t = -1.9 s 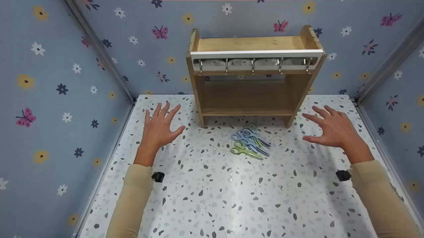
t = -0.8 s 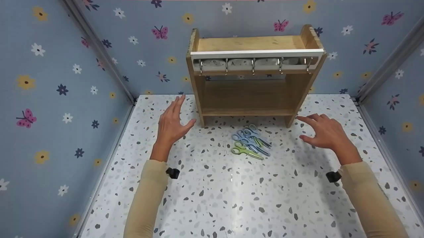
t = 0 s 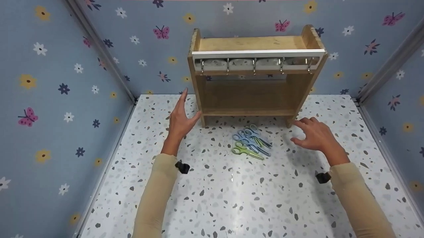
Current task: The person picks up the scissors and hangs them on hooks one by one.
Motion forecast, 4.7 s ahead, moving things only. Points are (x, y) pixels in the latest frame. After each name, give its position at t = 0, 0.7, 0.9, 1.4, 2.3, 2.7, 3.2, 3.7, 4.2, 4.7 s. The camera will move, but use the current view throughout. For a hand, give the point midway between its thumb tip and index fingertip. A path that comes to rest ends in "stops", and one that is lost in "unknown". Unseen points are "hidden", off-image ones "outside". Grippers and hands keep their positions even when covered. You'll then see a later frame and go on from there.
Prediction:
left hand: (189, 98) (191, 94) (191, 94) stops
right hand: (286, 128) (277, 131) (274, 132) (268, 133) (261, 133) (258, 133) (254, 135) stops

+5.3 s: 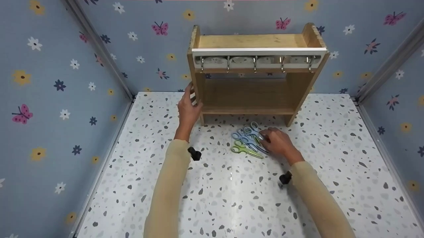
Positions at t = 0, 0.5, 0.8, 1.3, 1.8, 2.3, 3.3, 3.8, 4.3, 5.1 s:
light blue scissors: (256, 133) (256, 133) (256, 133) (256, 135) (257, 133) (258, 131) (263, 128) (265, 126) (267, 124) (273, 114)
right hand: (255, 135) (256, 135) (256, 135) (256, 135) (257, 134) (259, 132) (263, 129) (265, 127) (267, 125) (274, 115)

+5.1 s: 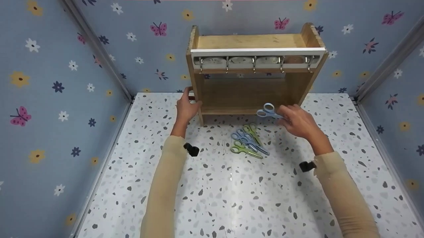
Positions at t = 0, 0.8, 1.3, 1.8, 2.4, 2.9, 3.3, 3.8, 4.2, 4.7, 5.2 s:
light blue scissors: (272, 114) (278, 103) (281, 99) (287, 95) (295, 89) (302, 86) (305, 85) (307, 85) (307, 85) stops
right hand: (273, 115) (279, 105) (284, 102) (288, 98) (296, 92) (301, 90) (303, 88) (305, 86) (304, 87) (302, 88) (300, 89)

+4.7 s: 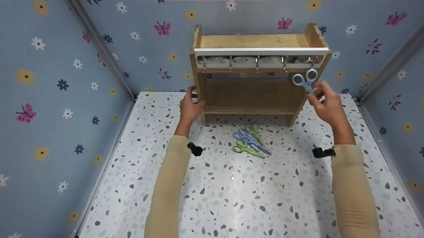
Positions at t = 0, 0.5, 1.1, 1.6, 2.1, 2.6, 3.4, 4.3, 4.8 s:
right hand: (305, 88) (303, 89) (303, 92) (301, 94) (300, 97) (298, 99) (293, 108) (281, 113) (274, 118)

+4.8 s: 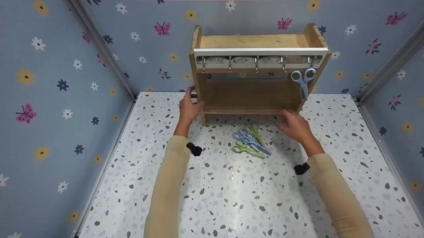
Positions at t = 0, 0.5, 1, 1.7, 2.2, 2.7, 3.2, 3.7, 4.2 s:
right hand: (273, 118) (268, 120) (263, 126) (256, 136) (254, 141) (254, 143) (255, 143) stops

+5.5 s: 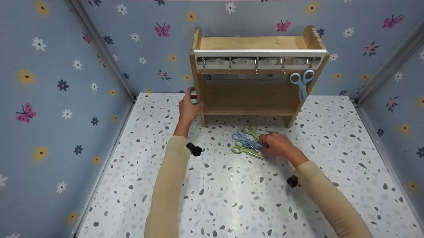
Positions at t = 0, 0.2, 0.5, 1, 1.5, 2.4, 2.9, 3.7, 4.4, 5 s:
light blue scissors: (254, 144) (253, 144) (254, 141) (256, 136) (257, 131) (261, 120) (263, 115) (268, 104) (271, 97) (275, 93)
right hand: (258, 144) (257, 143) (258, 142) (258, 137) (259, 132) (264, 122) (266, 117) (271, 108) (274, 102) (276, 97)

